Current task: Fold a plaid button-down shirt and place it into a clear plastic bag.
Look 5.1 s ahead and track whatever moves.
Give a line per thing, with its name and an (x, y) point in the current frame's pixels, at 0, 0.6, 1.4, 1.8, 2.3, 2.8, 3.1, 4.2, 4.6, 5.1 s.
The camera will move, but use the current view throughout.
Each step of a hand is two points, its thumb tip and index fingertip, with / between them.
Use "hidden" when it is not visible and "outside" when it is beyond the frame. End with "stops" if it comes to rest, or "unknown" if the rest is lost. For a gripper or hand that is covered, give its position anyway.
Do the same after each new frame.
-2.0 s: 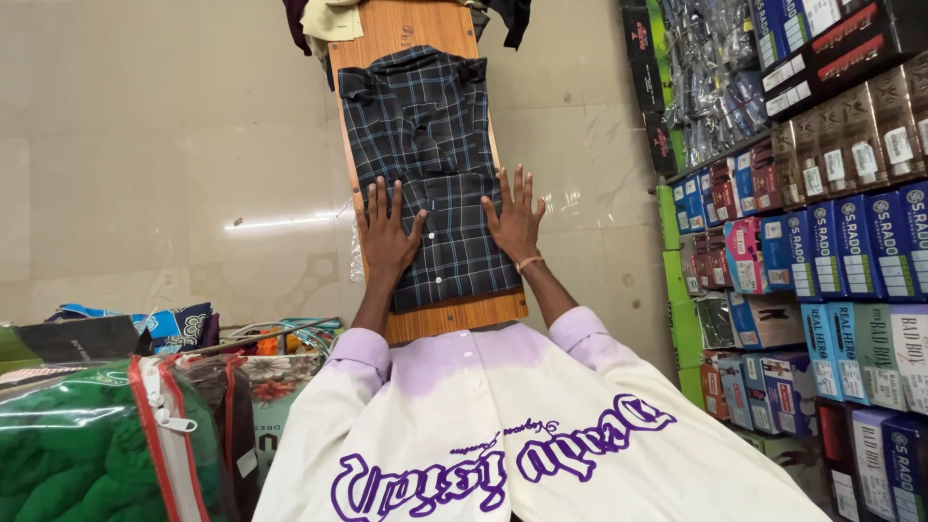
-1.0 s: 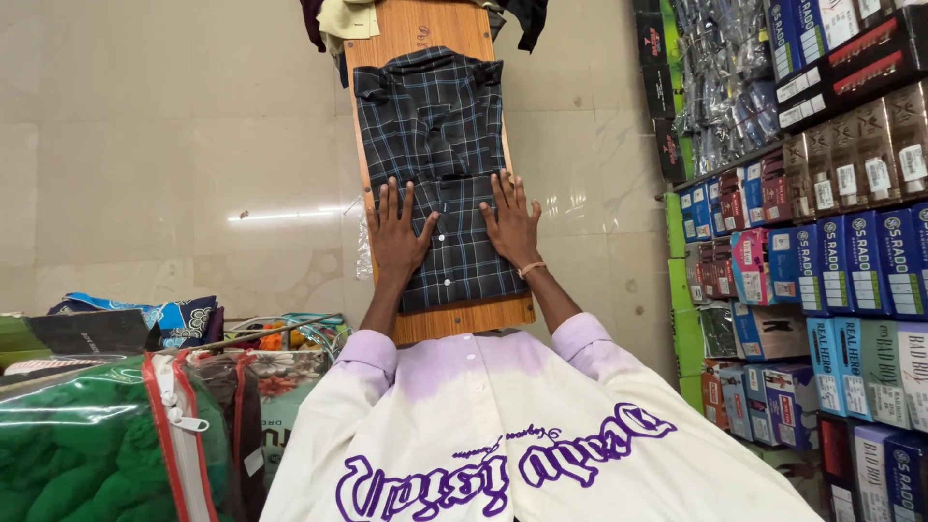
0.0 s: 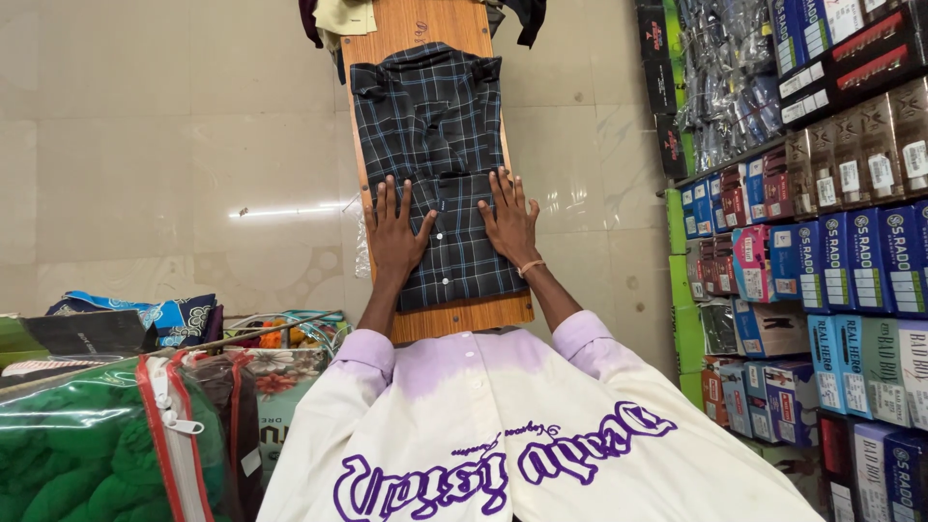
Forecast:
dark plaid button-down shirt: (436, 174) (436, 174) (431, 179) (447, 226) (457, 230) (450, 203) (441, 187) (442, 185) (439, 189) (435, 195)
left hand: (434, 214)/(407, 181) (471, 312)/(462, 257) (456, 289)/(446, 269) (437, 269)/(468, 276) (399, 267)/(420, 263) (420, 240)/(420, 238) (399, 206)/(392, 203) (442, 210)/(429, 180) (441, 211)/(427, 178) (446, 206)/(418, 165)
right hand: (480, 203)/(492, 172) (481, 201)/(492, 170) (470, 296)/(453, 264) (492, 325)/(471, 305) (490, 266)/(485, 242) (465, 181)/(462, 157) (454, 128)/(462, 103) (448, 206)/(453, 172) (447, 205)/(451, 170) (446, 189)/(465, 153)

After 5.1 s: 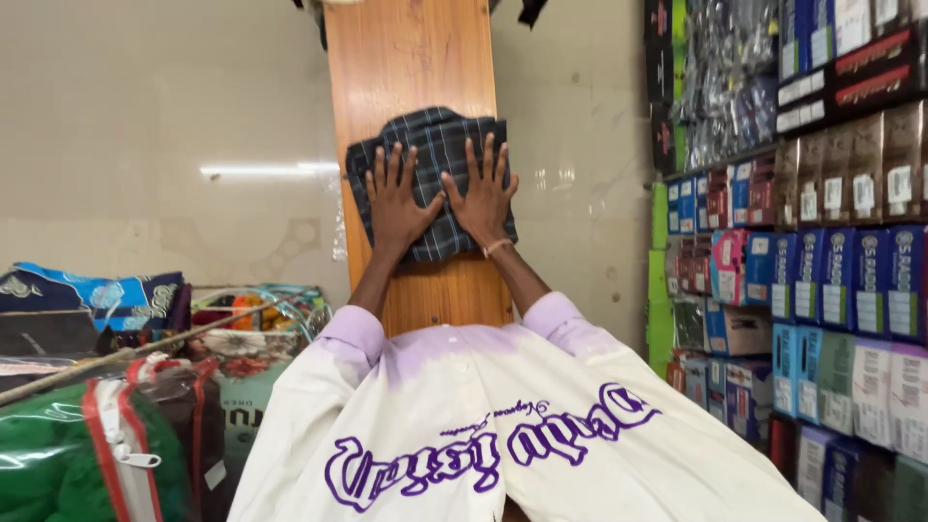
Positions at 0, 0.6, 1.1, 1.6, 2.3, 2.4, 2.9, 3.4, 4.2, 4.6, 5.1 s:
dark plaid button-down shirt: (431, 181) (433, 186) (438, 180) (435, 183) (436, 183) (436, 189) (438, 202) stops
left hand: (442, 195)/(415, 149) (445, 191)/(418, 149) (438, 205)/(413, 169) (440, 219)/(418, 181) (436, 225)/(412, 189) (436, 229)/(412, 193) (442, 206)/(421, 164) (447, 211)/(417, 164) (434, 190)/(399, 157) (435, 192)/(386, 158) (434, 193)/(386, 160)
right hand: (443, 176)/(466, 139) (441, 178)/(456, 139) (448, 202)/(460, 167) (455, 209)/(468, 175) (463, 214)/(475, 181) (464, 219)/(476, 186) (442, 195)/(448, 160) (440, 189)/(460, 151) (453, 172)/(473, 138) stops

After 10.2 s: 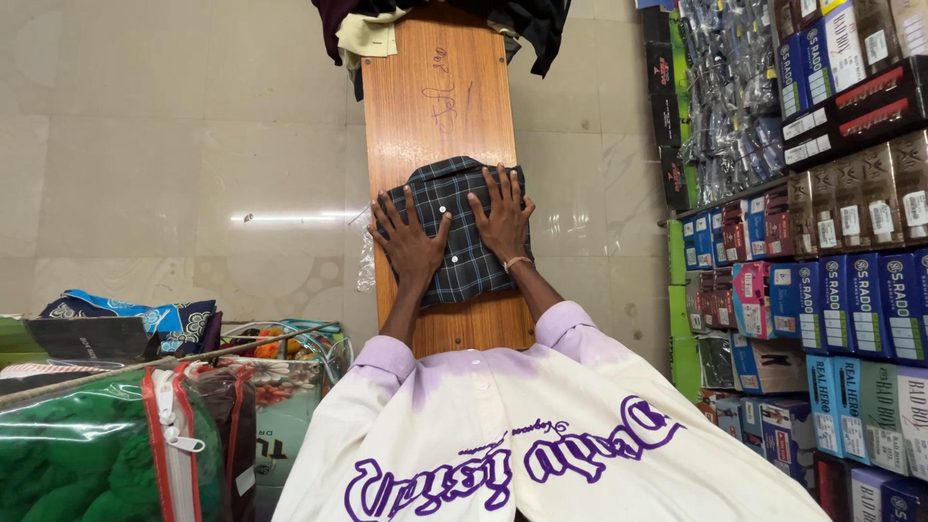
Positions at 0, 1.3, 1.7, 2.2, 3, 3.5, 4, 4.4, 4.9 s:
right hand: (471, 196)/(485, 168) (472, 195)/(487, 166) (483, 183)/(513, 160) (489, 178)/(532, 164) stops

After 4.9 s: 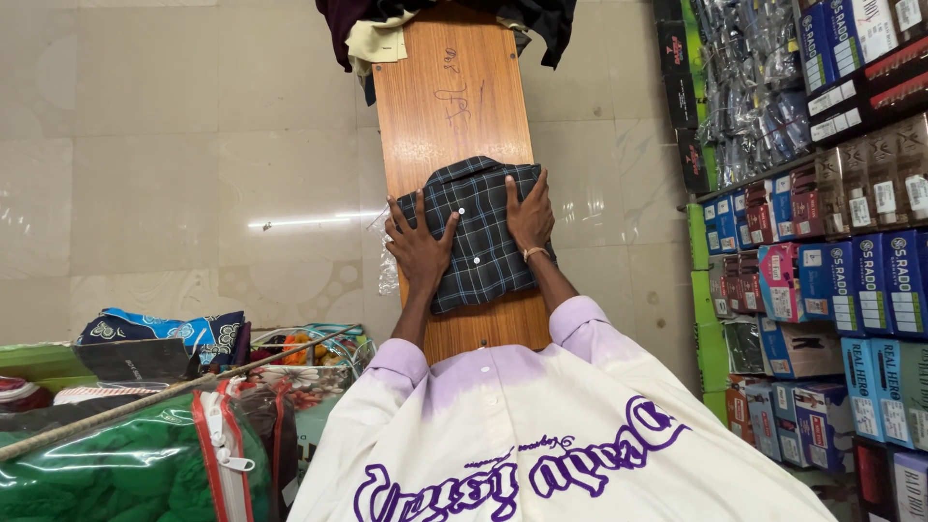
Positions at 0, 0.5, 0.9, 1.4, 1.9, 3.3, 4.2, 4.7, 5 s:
left hand: (456, 218)/(417, 190) (457, 218)/(418, 191) (457, 218)/(417, 191) (457, 218)/(417, 191) (456, 218)/(417, 191) (456, 218)/(416, 190) (454, 213)/(421, 184) (482, 231)/(464, 199) (474, 225)/(456, 194)
right hand: (507, 178)/(547, 168) (507, 179)/(547, 168) (507, 179)/(546, 168) (507, 179)/(547, 168) (507, 179)/(546, 168) (507, 179)/(546, 169) (546, 172)/(561, 165) (489, 205)/(497, 175) (502, 197)/(522, 168)

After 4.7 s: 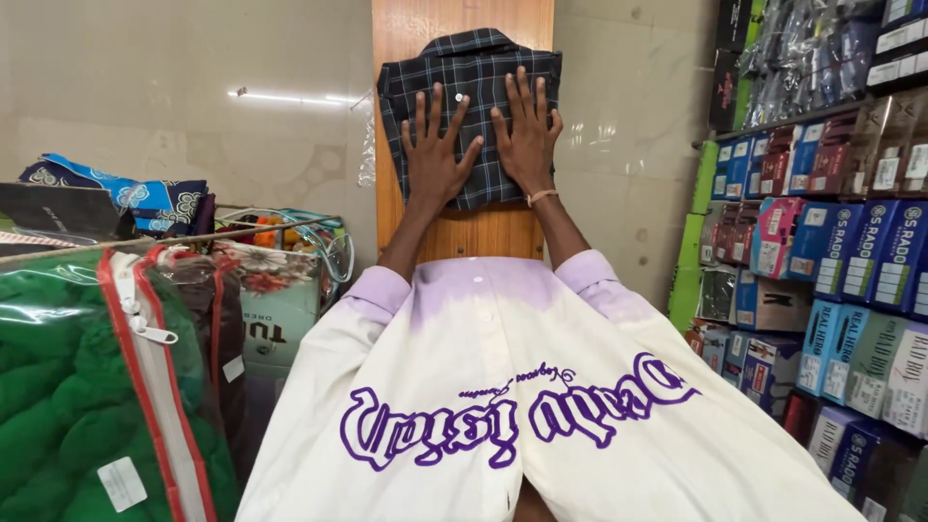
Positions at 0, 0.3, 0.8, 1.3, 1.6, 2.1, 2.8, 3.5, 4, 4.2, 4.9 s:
dark plaid button-down shirt: (470, 116) (470, 116) (479, 125) (485, 121) (486, 128) (476, 124) (471, 139) stops
left hand: (481, 140)/(467, 99) (473, 131)/(458, 92) (438, 138)/(420, 103) (425, 138)/(393, 101) (463, 167)/(450, 128) (469, 148)/(450, 116) (474, 151)/(454, 106) (460, 147)/(445, 109) (427, 135)/(398, 103) (424, 136)/(391, 106) (424, 137)/(389, 105)
right hand: (494, 111)/(508, 76) (509, 105)/(537, 74) (521, 147)/(555, 113) (518, 160)/(537, 133) (506, 146)/(535, 112) (489, 130)/(508, 92) (485, 133)/(507, 95) (493, 121)/(511, 86) (517, 129)/(541, 98) stops

